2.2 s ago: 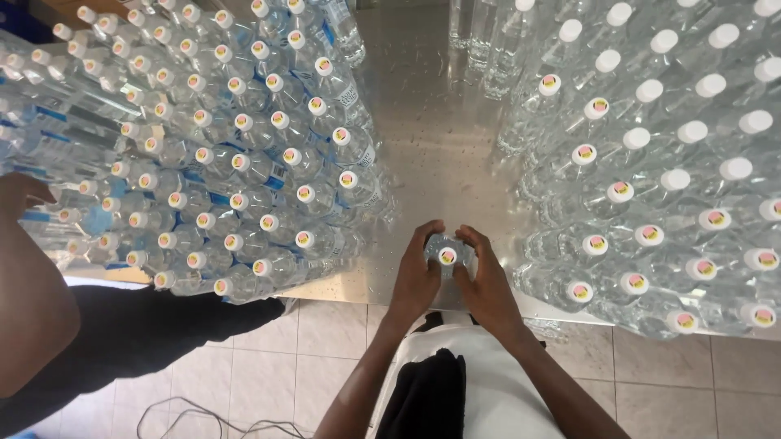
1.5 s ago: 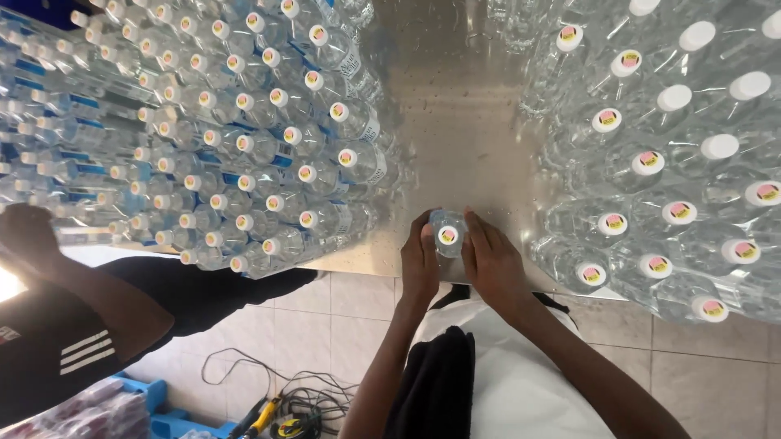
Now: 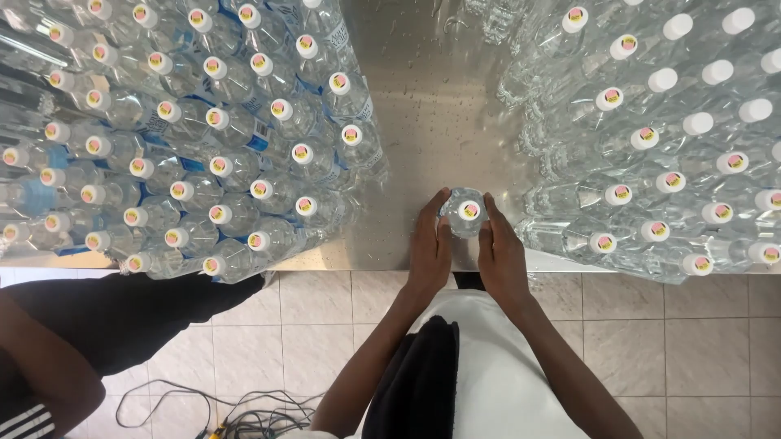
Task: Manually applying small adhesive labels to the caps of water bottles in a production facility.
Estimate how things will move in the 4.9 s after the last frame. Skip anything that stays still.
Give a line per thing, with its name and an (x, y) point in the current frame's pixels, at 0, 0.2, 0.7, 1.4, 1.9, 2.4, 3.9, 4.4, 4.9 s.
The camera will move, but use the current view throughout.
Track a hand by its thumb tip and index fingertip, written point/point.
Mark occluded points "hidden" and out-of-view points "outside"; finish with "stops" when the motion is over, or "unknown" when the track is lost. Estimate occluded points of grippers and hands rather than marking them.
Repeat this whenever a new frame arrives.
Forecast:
clear water bottle with stickered cap: (465, 213) (464, 214) (464, 213) (463, 214) (462, 212) (355, 191) stops
clear water bottle with stickered cap: (544, 59) (544, 59) (544, 59) (544, 59) (544, 59) (544, 59) hidden (492, 205) (492, 205)
left hand: (442, 219)/(444, 190) (437, 211)/(440, 186) (441, 220)/(443, 191) (436, 219)/(443, 191) (426, 209)/(433, 207) (380, 246)/(367, 235) unknown
right hand: (485, 224)/(487, 195) (488, 218)/(488, 192) (484, 230)/(486, 199) (481, 231)/(488, 202) (438, 237)/(455, 200) (398, 183)/(411, 138) outside outside outside

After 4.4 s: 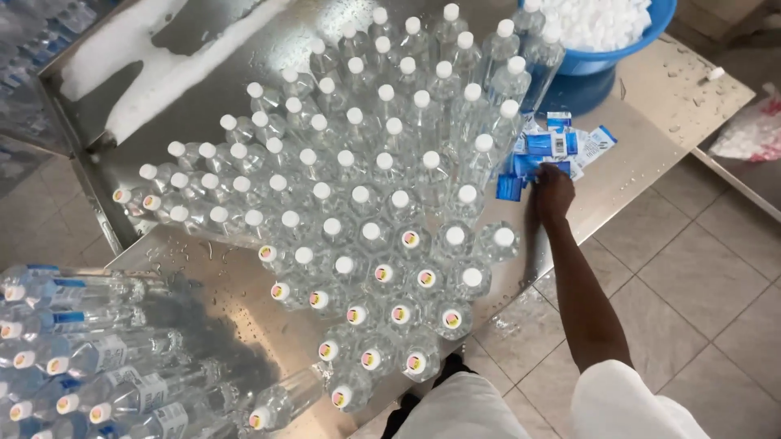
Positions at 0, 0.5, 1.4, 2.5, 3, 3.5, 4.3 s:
blue and white label sleeve: (541, 168) (490, 243) hidden outside outside (308, 438) outside
right hand: (535, 168)/(540, 165) (497, 270)/(483, 268) outside outside/(313, 437) outside outside outside

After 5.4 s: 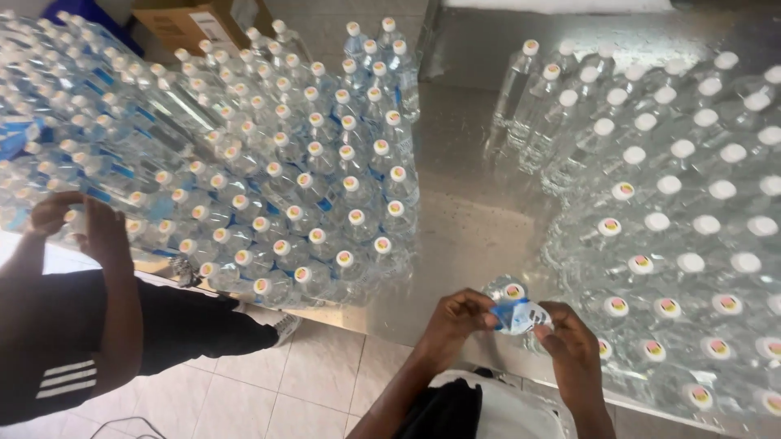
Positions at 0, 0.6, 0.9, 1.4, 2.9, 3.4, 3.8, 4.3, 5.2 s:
blue and white label sleeve: (519, 317) (525, 358) (513, 346) (512, 285) (520, 295) (517, 292) (514, 291) (513, 289) (509, 285)
left hand: (496, 318)/(492, 306) (510, 364)/(518, 321) (493, 322)/(502, 297) (476, 257)/(486, 247) (513, 294)/(520, 277) (510, 284)/(513, 273) (503, 283)/(511, 260) (498, 287)/(505, 264) (492, 290)/(507, 262)
right hand: (538, 329)/(532, 314) (542, 348)/(539, 340) (528, 349)/(532, 349) (513, 313)/(519, 307) (509, 312)/(512, 312) (510, 314)/(518, 313) (525, 309)/(523, 299) (529, 290)/(521, 270) (521, 308)/(528, 280)

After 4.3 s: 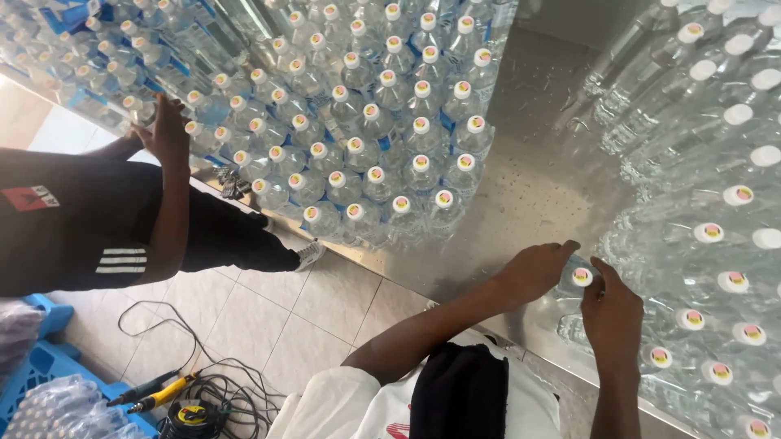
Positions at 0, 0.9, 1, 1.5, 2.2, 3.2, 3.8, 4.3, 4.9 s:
clear water bottle with stickered cap: (569, 285) (569, 280) (574, 283) (595, 291) (587, 283) (584, 276) (584, 269) stops
left hand: (560, 270)/(574, 247) (551, 271)/(576, 247) (552, 268)/(575, 246) (553, 271)/(578, 252) (557, 274)/(571, 243) (555, 273)/(576, 248) (551, 262)/(580, 248) (554, 251)/(568, 239) (545, 259)/(565, 239)
right hand: (597, 281)/(592, 258) (578, 297)/(593, 270) (580, 298)/(593, 270) (592, 295)/(618, 272) (584, 297)/(602, 267) (581, 291)/(601, 266) (590, 286)/(607, 264) (598, 280)/(603, 258) (592, 289)/(606, 262)

